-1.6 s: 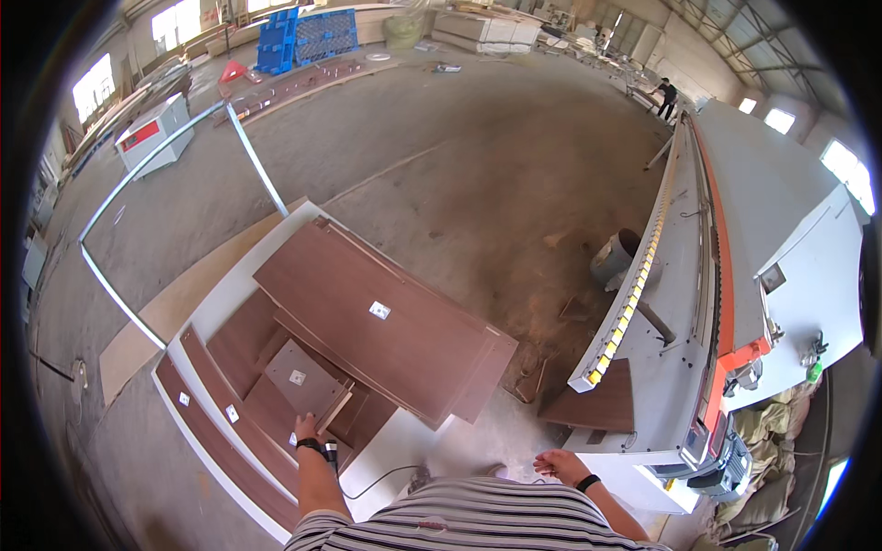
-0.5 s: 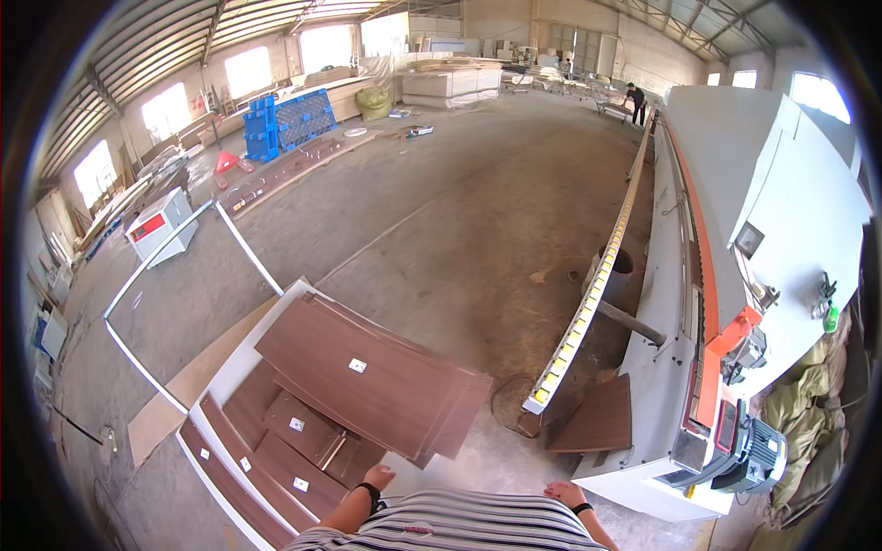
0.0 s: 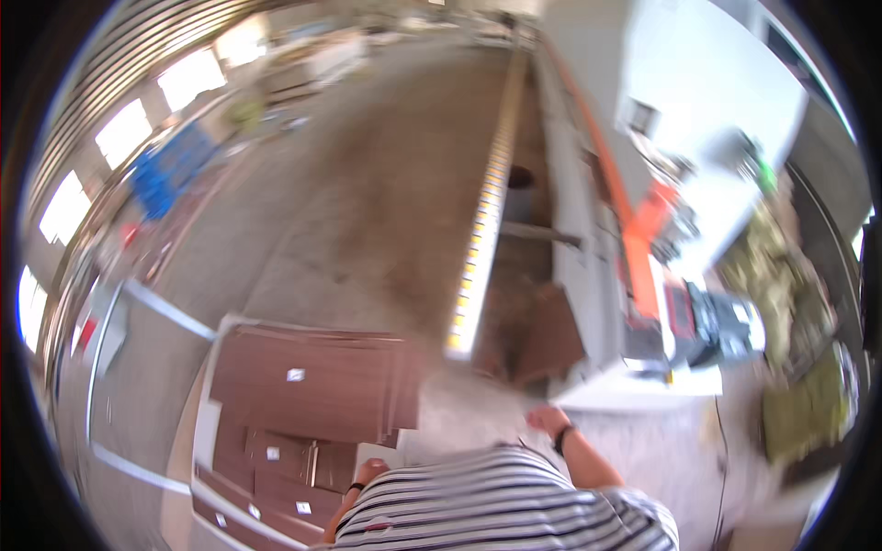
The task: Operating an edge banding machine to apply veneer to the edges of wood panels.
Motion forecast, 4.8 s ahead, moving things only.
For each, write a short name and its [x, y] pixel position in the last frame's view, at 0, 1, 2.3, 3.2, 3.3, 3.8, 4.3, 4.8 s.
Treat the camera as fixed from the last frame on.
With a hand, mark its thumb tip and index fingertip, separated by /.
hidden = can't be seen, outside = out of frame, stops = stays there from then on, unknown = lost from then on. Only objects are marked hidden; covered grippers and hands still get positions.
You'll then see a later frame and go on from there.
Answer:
small brown wood panel with white label: hidden hidden [395, 341] [293, 477] [287, 461] [277, 468] [277, 468] hidden
left hand: [379, 464]/[379, 467] [380, 485]/[379, 487] [427, 396]/[428, 379] [308, 500]/[312, 499] [302, 487]/[307, 486] [352, 471]/[353, 471] [374, 443]/[374, 440] [415, 351]/[403, 338]
right hand: [524, 415]/[523, 415] [603, 279]/[596, 280] [441, 406]/[430, 405] [445, 424]/[442, 430] [459, 419]/[456, 426] [476, 433]/[472, 436] [499, 432]/[492, 435] [646, 357]/[635, 359]

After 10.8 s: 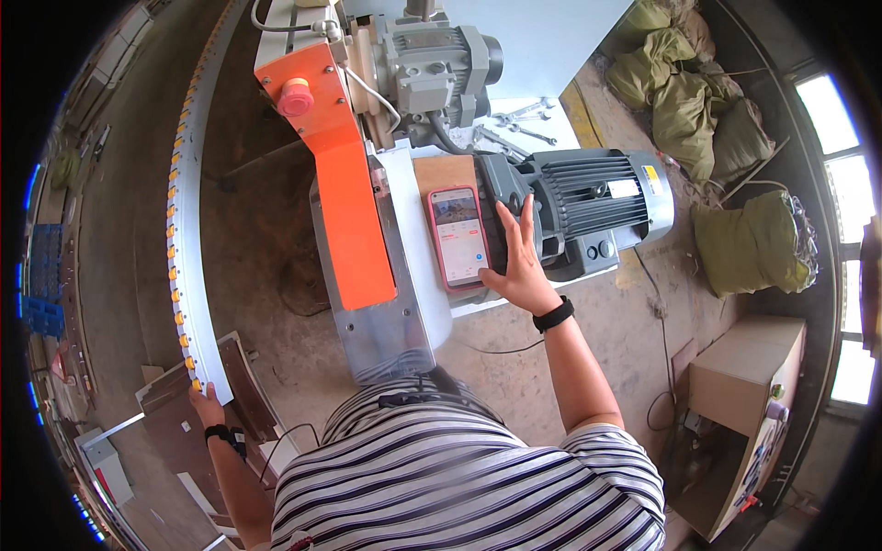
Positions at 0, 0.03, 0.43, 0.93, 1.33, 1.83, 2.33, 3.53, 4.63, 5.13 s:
narrow brown wood panel with drilled holes: hidden hidden hidden hidden hidden hidden hidden [186, 80] [186, 80] [260, 169]
left hand: [207, 381]/[192, 380] [207, 381]/[192, 380] [207, 381]/[191, 379] [207, 379]/[192, 377] [208, 376]/[193, 374] [209, 376]/[194, 374] [210, 375]/[195, 372] [217, 380]/[197, 374] [258, 270]/[265, 264] [258, 183]/[282, 178]
right hand: [489, 267]/[505, 202] [490, 267]/[505, 202] [488, 268]/[505, 204] [483, 226]/[512, 175] [478, 200]/[499, 156] [486, 247]/[503, 193] [493, 256]/[507, 205] [401, 327]/[398, 316] [391, 363]/[384, 358] [443, 352]/[436, 347]

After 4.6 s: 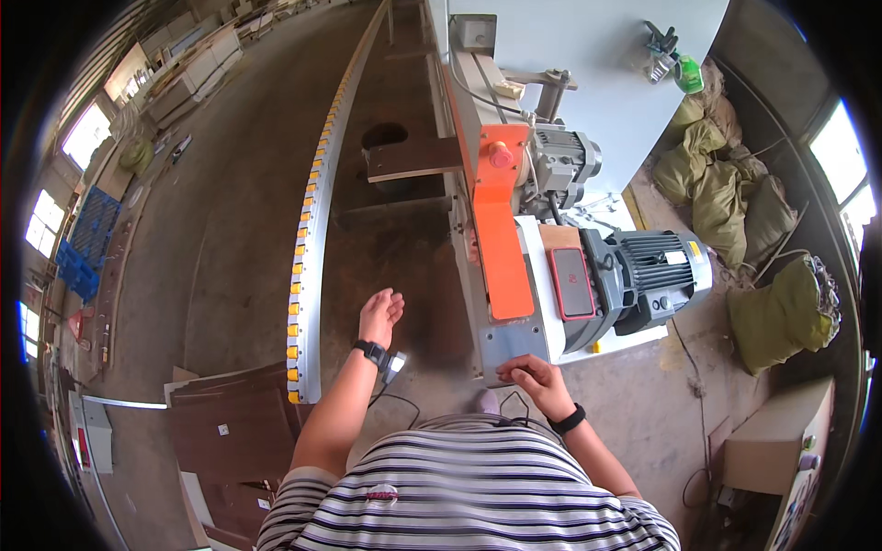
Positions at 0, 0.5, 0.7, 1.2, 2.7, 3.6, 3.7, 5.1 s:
narrow brown wood panel with drilled holes: [413, 157] [424, 202] [431, 222] [363, 356] [244, 461] [250, 463] [250, 463] hidden
narrow brown wood panel with drilled holes: [409, 54] [409, 54] [409, 54] [409, 54] [409, 54] [423, 249] [408, 266] [232, 420]
left hand: [386, 290]/[391, 288] [411, 215]/[420, 220] [428, 228]/[427, 226] [348, 372]/[346, 360] [250, 459]/[255, 458] [313, 476]/[323, 472] [307, 475]/[318, 471] [254, 422]/[257, 419]
right hand: [517, 370]/[509, 367] [558, 363]/[551, 361] [563, 356]/[557, 357] [503, 353]/[501, 355] [421, 414]/[420, 416] [415, 253]/[418, 249] [396, 272]/[397, 268] [372, 415]/[370, 417]

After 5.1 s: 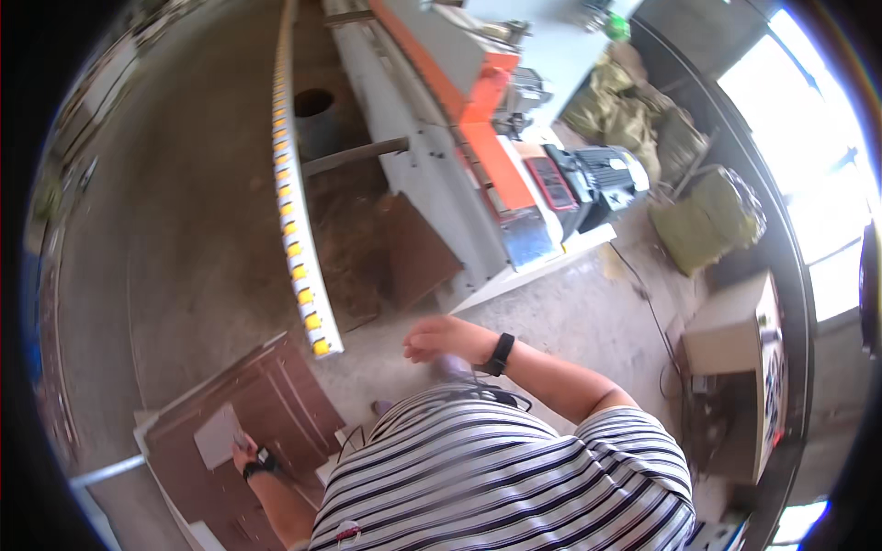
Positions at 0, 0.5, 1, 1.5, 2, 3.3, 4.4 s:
narrow brown wood panel with drilled holes: [349, 18] [349, 18] [349, 18] [349, 18] [349, 18] [385, 182] [281, 445]
left hand: [236, 434]/[238, 430] [230, 440]/[240, 438] [327, 432]/[333, 432] [354, 416]/[351, 412] [361, 355]/[362, 354] [400, 177]/[392, 176] [309, 452]/[300, 444]
right hand: [417, 334]/[409, 341] [545, 249]/[535, 254] [565, 197]/[583, 172] [558, 200]/[571, 169] [558, 201]/[571, 167] [588, 239]/[585, 233] [336, 399]/[331, 406]

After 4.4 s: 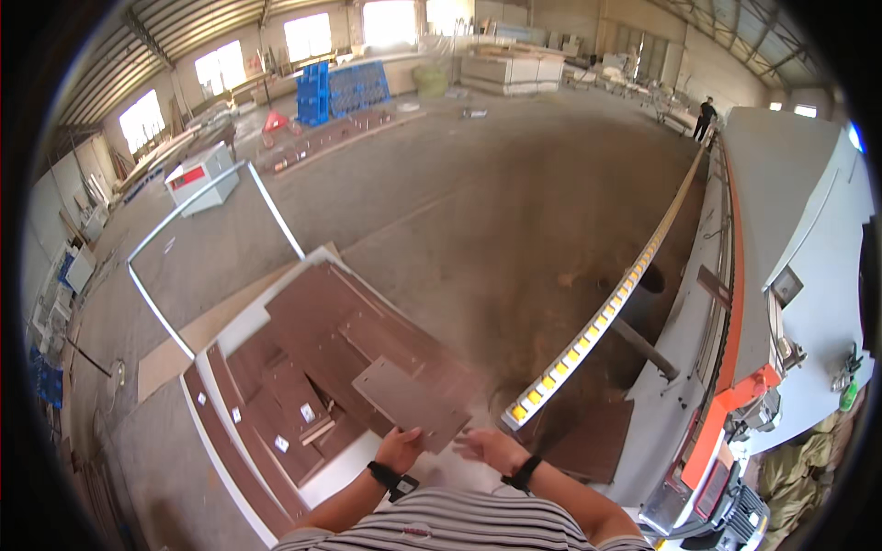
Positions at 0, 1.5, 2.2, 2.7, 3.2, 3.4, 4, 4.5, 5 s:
narrow brown wood panel with drilled holes: [409, 402] [349, 368] stops
narrow brown drilled panel with white label: [714, 285] [714, 285] [679, 401] [594, 385] [367, 345] [355, 378] [362, 383] [377, 346] [383, 347]
left hand: [415, 427]/[417, 418] outside [582, 224]/[582, 203] [467, 412]/[484, 396] [362, 417]/[363, 410] [354, 421]/[357, 419] [376, 414]/[376, 413] [398, 367]/[405, 372] [415, 435]/[415, 438]
right hand: [476, 437]/[464, 435] [622, 472]/[613, 466] [676, 396]/[668, 387] [579, 395]/[574, 386] [508, 164]/[527, 112] [505, 72]/[510, 40] [502, 435]/[494, 435] [551, 471]/[542, 472] [562, 462]/[553, 461]

